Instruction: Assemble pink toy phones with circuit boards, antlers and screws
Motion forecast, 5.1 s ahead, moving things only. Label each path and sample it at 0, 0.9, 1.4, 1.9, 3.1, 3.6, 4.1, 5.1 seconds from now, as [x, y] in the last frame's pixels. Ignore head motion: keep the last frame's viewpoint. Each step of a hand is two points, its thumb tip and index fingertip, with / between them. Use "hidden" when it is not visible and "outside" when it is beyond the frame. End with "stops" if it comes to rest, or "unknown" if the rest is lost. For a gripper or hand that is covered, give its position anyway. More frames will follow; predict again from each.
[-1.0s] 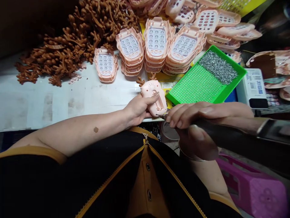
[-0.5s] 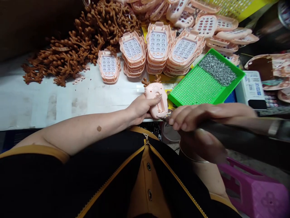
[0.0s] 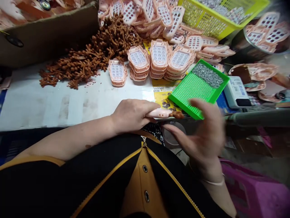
pink toy phone with antlers: [161, 113] [102, 93] [90, 100] [24, 165] hidden hidden hidden hidden
pink phone back shell: hidden hidden hidden hidden hidden hidden [49, 18] [69, 104]
green and brown circuit board: hidden hidden hidden hidden hidden hidden [86, 70] [93, 109]
left hand: [154, 117]/[160, 108] [108, 106]/[115, 98] [84, 105]/[98, 94] [6, 130]/[20, 119] unknown
right hand: [168, 125]/[177, 108] [120, 109]/[129, 81] [102, 112]/[98, 109] [98, 116]/[99, 110] [100, 106]/[103, 109] [93, 99]/[96, 104] [86, 59]/[77, 43] [115, 115]/[113, 113]

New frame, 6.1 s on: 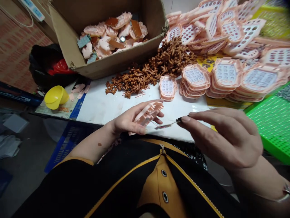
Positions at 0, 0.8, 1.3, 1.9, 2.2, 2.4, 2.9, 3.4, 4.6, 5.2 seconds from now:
pink phone back shell: [148, 114] [153, 119] [155, 120] [152, 116] [146, 114] [150, 120] [154, 123] [155, 122] [157, 125] [160, 125]
green and brown circuit board: [165, 126] hidden hidden [161, 128] [169, 125] [178, 121] [175, 101] [171, 103] [178, 106] [177, 108]
small round black speaker: [179, 121] [164, 112] [164, 107] [155, 106] [146, 103] [152, 108] [156, 111] hidden [160, 113] hidden
left hand: [144, 132]/[161, 104] [153, 124]/[170, 104] [159, 126]/[171, 107] [164, 112]/[163, 107] [155, 106]/[153, 103] [157, 111]/[158, 109] [165, 114]/[165, 110] [169, 117]/[163, 109] [164, 119]/[169, 112] [165, 119]/[165, 112]
right hand: [184, 127]/[176, 120] [169, 117]/[166, 113] [168, 111]/[169, 103] [159, 123]/[157, 105] [173, 132]/[167, 119] [179, 129]/[175, 114] [177, 97]/[178, 110] [168, 103]/[171, 103] [179, 107]/[181, 108] [178, 110]/[179, 110]

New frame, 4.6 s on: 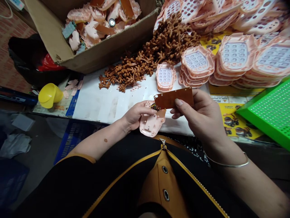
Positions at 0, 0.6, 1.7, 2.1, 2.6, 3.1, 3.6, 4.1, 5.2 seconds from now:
pink phone back shell: [152, 120] [156, 120] [159, 120] [159, 121] [159, 122] [159, 121] [158, 119] [159, 119] [159, 117]
green and brown circuit board: [174, 99] [172, 101] [177, 100] [177, 99] [178, 102] [171, 115] [164, 117] [174, 107] [162, 116]
small round black speaker: [155, 107] hidden [159, 109] [160, 110] [161, 111] [159, 108] [158, 106] stops
left hand: [159, 113]/[165, 106] [161, 113]/[161, 106] [164, 114]/[163, 108] [165, 116]/[166, 112] [165, 115]/[164, 113] [162, 115]/[167, 110] [161, 112]/[165, 107] [159, 112]/[162, 109] [162, 111]/[166, 105]
right hand: [174, 100]/[177, 100] [173, 103]/[175, 102] [182, 100]/[179, 100] [176, 99]/[181, 99] [178, 105]/[179, 100] [175, 121]/[170, 119] [169, 124]/[166, 126] [174, 111]/[172, 107] [165, 123]/[159, 117]

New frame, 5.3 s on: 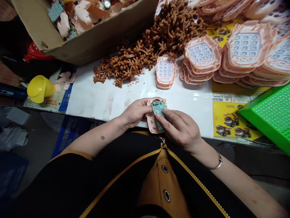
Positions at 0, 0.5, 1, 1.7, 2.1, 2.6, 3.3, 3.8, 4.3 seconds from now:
pink phone back shell: [156, 115] [156, 115] [156, 116] [162, 109] [170, 108] stops
green and brown circuit board: [160, 114] [159, 115] [158, 117] [163, 108] [172, 108] stops
left hand: [160, 110]/[165, 103] [160, 109]/[164, 102] [158, 109]/[162, 107] [169, 102]/[172, 97] [184, 109]/[184, 95] [183, 109]/[183, 96] stops
right hand: [162, 121]/[157, 115] [161, 123]/[154, 114] [153, 128]/[152, 115] [156, 120]/[169, 94] [169, 115]/[177, 94] [172, 111]/[177, 95] stops

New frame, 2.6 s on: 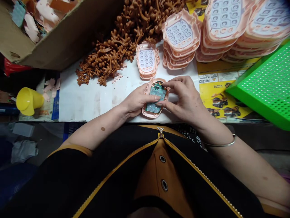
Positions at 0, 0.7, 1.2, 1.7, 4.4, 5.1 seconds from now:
pink phone back shell: [155, 98] [155, 98] [155, 99] [156, 99] [229, 115] [228, 115]
green and brown circuit board: [155, 99] [155, 99] [155, 99] [156, 99] [229, 116] [228, 115]
left hand: [165, 100]/[165, 86] [164, 100]/[165, 86] [164, 99]/[165, 87] [165, 100]/[165, 87] [248, 121]/[246, 110] [241, 120]/[248, 109]

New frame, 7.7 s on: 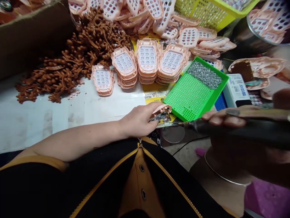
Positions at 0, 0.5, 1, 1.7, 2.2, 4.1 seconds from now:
electric screwdriver: hidden hidden hidden [188, 135] [173, 115] [192, 113]
pink phone back shell: [160, 113] [146, 114] [137, 124] stops
green and brown circuit board: [159, 117] [145, 116] [137, 126] [137, 123] [136, 121] [137, 124]
left hand: [157, 121]/[169, 108] [146, 122]/[152, 109] [142, 127]/[146, 118] [141, 125]/[145, 116] [140, 123]/[144, 114] [143, 124]/[146, 115]

